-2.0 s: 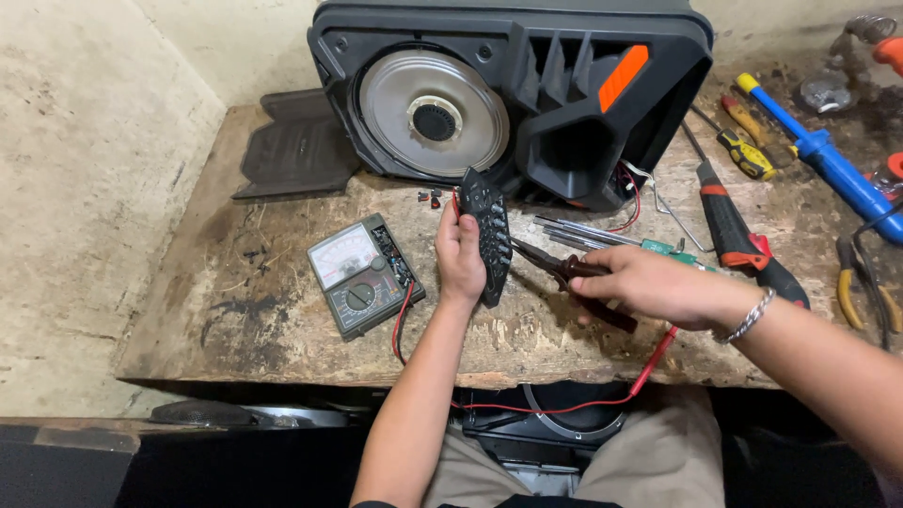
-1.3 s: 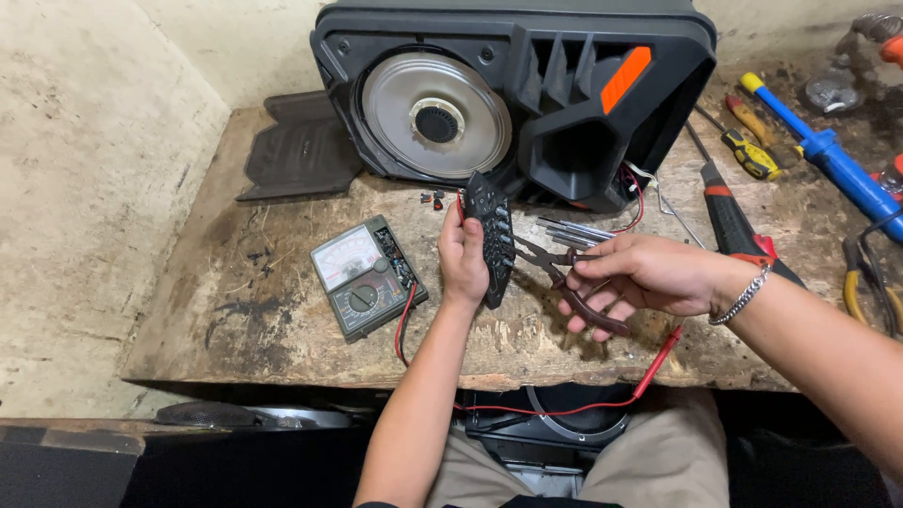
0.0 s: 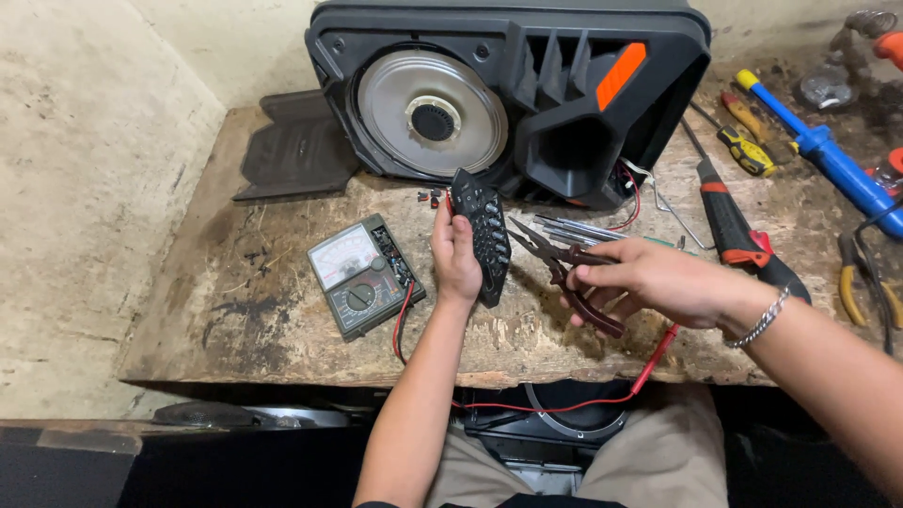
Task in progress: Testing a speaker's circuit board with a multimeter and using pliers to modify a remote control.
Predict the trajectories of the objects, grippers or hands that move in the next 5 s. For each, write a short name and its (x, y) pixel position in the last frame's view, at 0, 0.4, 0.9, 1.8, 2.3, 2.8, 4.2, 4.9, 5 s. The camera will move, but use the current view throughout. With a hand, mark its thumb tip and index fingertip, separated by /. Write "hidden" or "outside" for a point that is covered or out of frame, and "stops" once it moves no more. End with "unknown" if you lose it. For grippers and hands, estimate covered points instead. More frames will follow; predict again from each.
long-nose pliers with dark red handles: (566, 264) (565, 276) (561, 271) (556, 282) (561, 268) (562, 279) (559, 277) stops

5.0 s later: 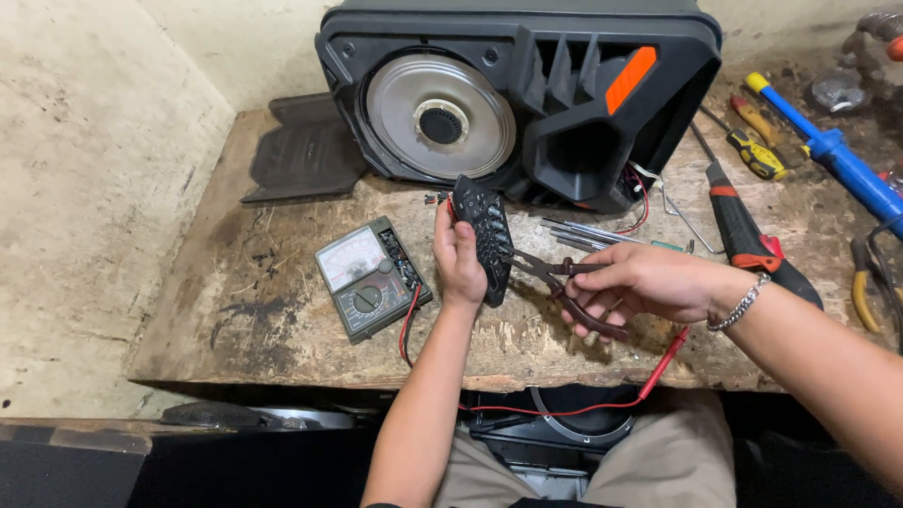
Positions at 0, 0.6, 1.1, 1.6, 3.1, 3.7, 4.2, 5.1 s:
long-nose pliers with dark red handles: (563, 278) (556, 267) (562, 288) (559, 278) (560, 281) (558, 290) (559, 278) (719, 176)
left hand: (461, 225)/(474, 203) (455, 224)/(463, 204) (451, 231)/(466, 211) (456, 231)/(467, 209) (457, 230)/(468, 210) (446, 223)/(462, 204) (458, 228)/(471, 206) (455, 208)/(465, 183)
right hand: (570, 282)/(565, 304) (591, 290)/(589, 283) (579, 282)/(575, 298) (562, 287)/(563, 305) (572, 308)/(577, 288) (565, 297)/(560, 319) (561, 281)/(561, 305) (702, 195)/(704, 211)

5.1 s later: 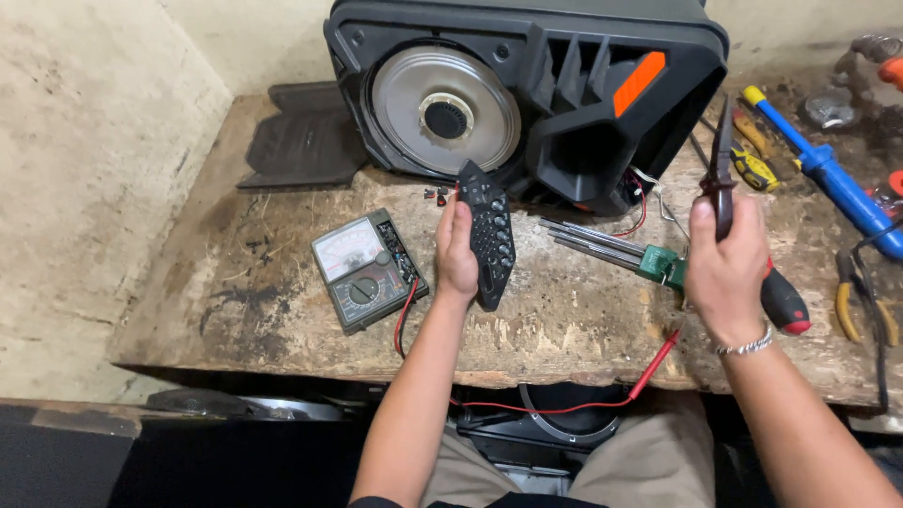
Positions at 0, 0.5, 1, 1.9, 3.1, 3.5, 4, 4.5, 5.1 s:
black control panel with circuit board: (488, 234) (496, 238) (500, 234) (514, 247) stops
long-nose pliers with dark red handles: (720, 183) (672, 204) stops
left hand: (461, 204)/(470, 181) (495, 219)/(492, 201) (501, 211)/(495, 189) (497, 208)/(512, 208) (508, 204)/(514, 200) (522, 217)/(517, 200) stops
right hand: (703, 201)/(704, 217) (564, 219)/(553, 209) (513, 206)/(513, 203) (526, 220)/(526, 216) (528, 215)/(531, 205) stops

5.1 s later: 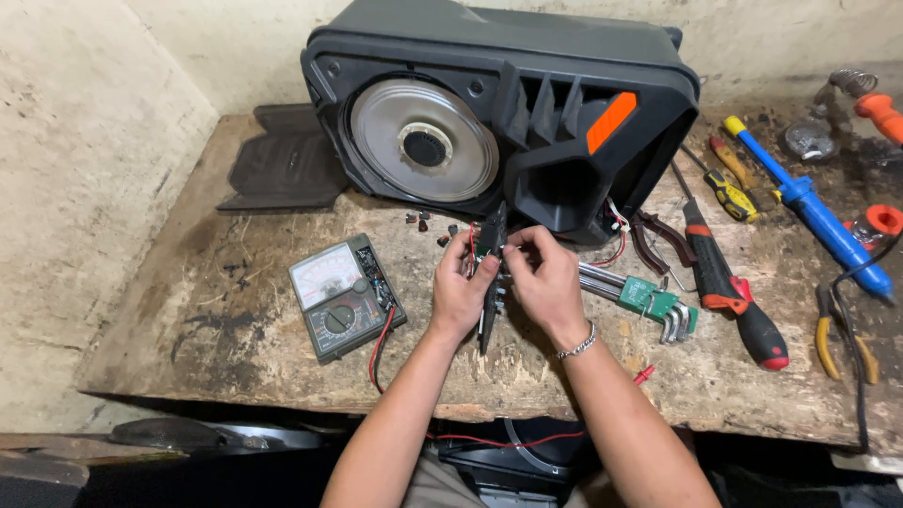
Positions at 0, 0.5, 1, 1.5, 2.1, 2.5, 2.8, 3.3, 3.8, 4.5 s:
black control panel with circuit board: (491, 278) (492, 281) (491, 278) (490, 278) (489, 277) (489, 277) (488, 276) (476, 268) stops
left hand: (499, 256)/(487, 231) (503, 261)/(488, 234) (501, 260)/(487, 235) (501, 258)/(487, 233) (498, 256)/(484, 234) (496, 254)/(484, 232) (494, 253)/(481, 231) (457, 241)/(463, 230) stops
right hand: (510, 249)/(512, 244) (515, 247)/(514, 243) (515, 250)/(513, 249) (518, 238)/(507, 238) (536, 222)/(506, 232) (536, 223)/(507, 236) (532, 226)/(506, 234) (518, 235)/(495, 247) (513, 235)/(487, 239) (515, 237)/(489, 240)

